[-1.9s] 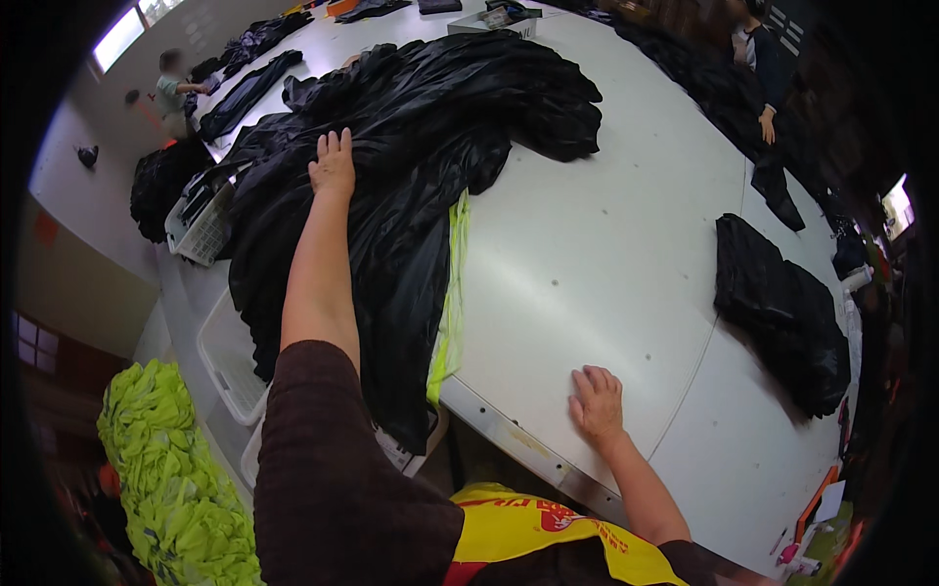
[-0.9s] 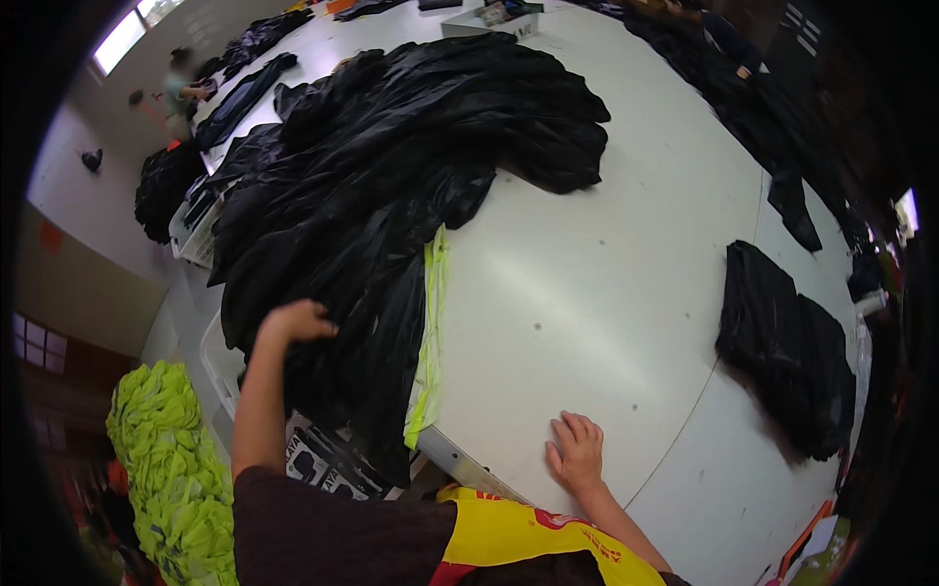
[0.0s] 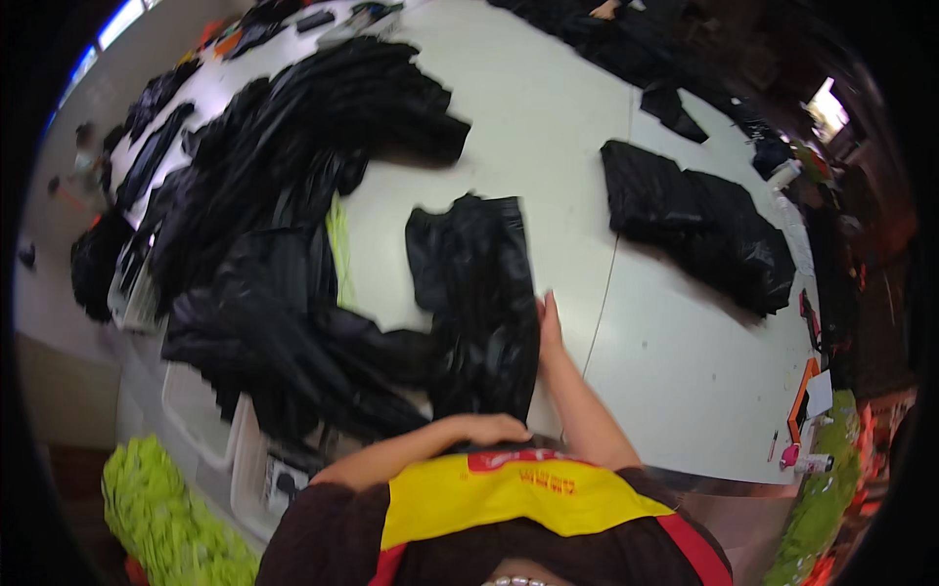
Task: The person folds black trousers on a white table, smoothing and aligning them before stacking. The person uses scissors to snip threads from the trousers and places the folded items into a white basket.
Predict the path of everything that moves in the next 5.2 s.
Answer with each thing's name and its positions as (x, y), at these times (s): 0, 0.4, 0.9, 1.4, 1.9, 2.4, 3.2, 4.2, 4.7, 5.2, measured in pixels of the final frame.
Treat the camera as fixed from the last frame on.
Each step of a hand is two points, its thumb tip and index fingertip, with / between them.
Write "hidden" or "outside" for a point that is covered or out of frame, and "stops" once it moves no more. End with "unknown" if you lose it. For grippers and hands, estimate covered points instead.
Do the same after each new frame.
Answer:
black trousers: (462, 330) (509, 364) (571, 393) (605, 406) (603, 405) (608, 407) (601, 417) (610, 407) (618, 411) (640, 408)
pink thread scissors: (773, 445) (773, 445) (773, 445) (773, 445) (773, 445) (773, 445) (773, 445) (773, 445) (770, 443) (754, 420)
left hand: (533, 442)/(521, 453) (483, 306)/(466, 290) (518, 378)/(499, 378) (546, 432)/(535, 428) (585, 334)/(566, 334) (633, 347)/(604, 342) (600, 383)/(601, 353) (646, 352)/(660, 343) (653, 357)/(652, 352) (672, 350)/(664, 349)
right hand: (548, 290)/(513, 290) (544, 369)/(546, 343) (609, 447)/(606, 453) (655, 405)/(673, 381) (592, 398)/(609, 365) (609, 409)/(607, 397) (572, 483)/(563, 464) (669, 449)/(663, 439) (767, 442)/(775, 443) (754, 416)/(749, 417)

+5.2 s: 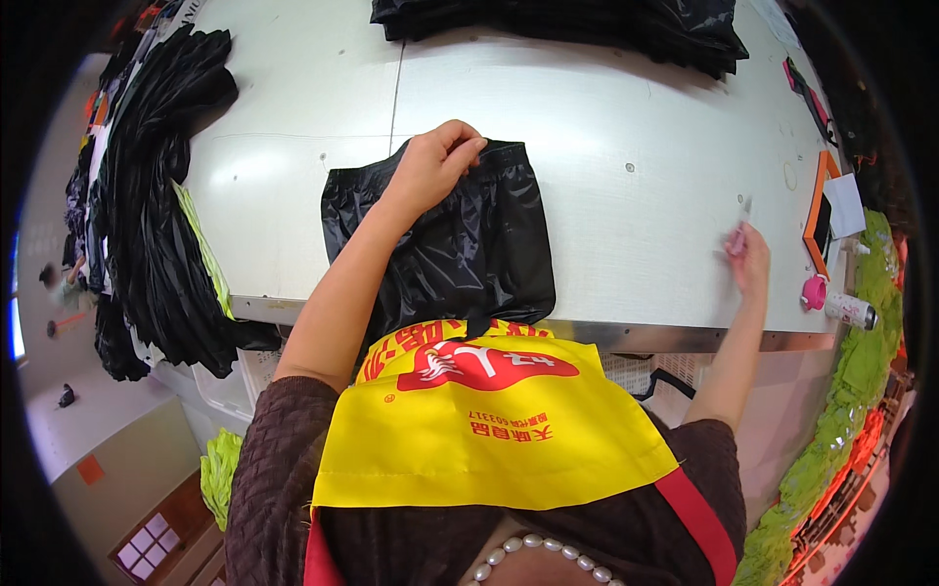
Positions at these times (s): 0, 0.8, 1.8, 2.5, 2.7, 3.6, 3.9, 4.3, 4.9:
black trousers: (458, 242) (457, 242) (472, 241) (432, 238) (425, 237) (429, 239) (427, 240) stops
pink thread scissors: (741, 227) (532, 129) (534, 157) (447, 158) (370, 160) (351, 140) (349, 146) (347, 150) (357, 214)
left hand: (479, 144)/(475, 147) (462, 120)/(466, 126) (521, 136)/(521, 137) (349, 152)/(342, 151) (350, 151)/(351, 152) (355, 162)/(370, 162) (362, 160)/(370, 155) (341, 161)/(349, 162) (364, 126)/(366, 124)
right hand: (742, 222)/(735, 222) (547, 142)/(570, 142) (540, 164)/(559, 170) (469, 165)/(481, 158) (399, 166)/(416, 159) (372, 159)/(384, 155) (374, 159)/(380, 155) (375, 160)/(385, 156) (389, 216)/(388, 207)

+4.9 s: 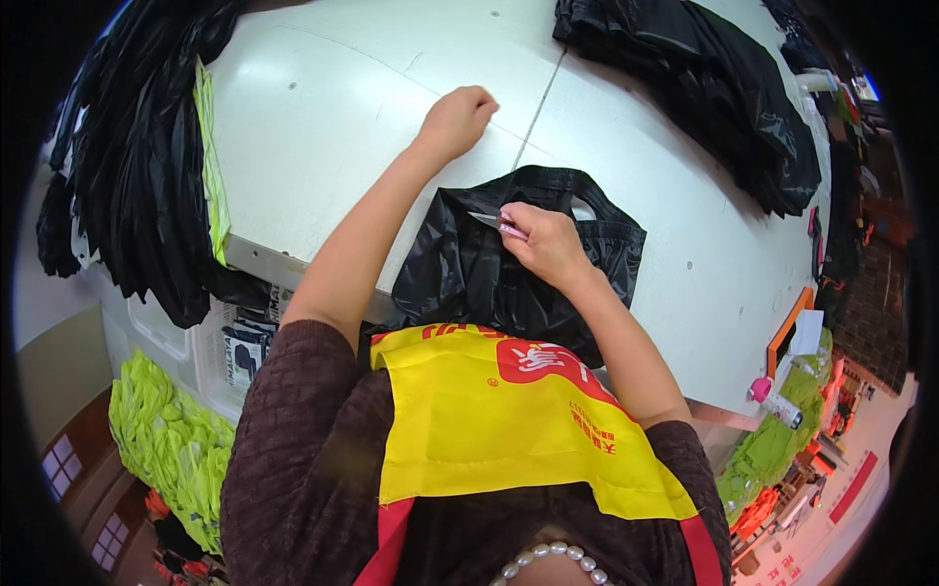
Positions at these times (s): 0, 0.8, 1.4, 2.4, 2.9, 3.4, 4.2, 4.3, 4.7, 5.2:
black trousers: (506, 264) (529, 264) (532, 259) (532, 259) (528, 258) (514, 252) stops
pink thread scissors: (499, 224) (502, 241) (665, 247) (649, 253) (650, 240) (653, 259) (723, 279) (729, 306) (734, 359) (734, 359)
left hand: (495, 111)/(492, 106) (569, 114)/(564, 114) (583, 52)/(597, 81) (571, 64)/(594, 90) (540, 61)/(566, 86) (165, 312)/(173, 320) (257, 388)/(253, 377) (245, 372)/(235, 353) (295, 276)/(296, 241) (497, 149)/(488, 141)
right hand: (506, 231)/(509, 221) (502, 250)/(511, 242) (653, 261)/(654, 267) (636, 259)/(648, 266) (626, 235)/(632, 241) (643, 263)/(648, 273) (718, 281)/(718, 288) (722, 306)/(724, 313) (691, 275)/(696, 260) outside

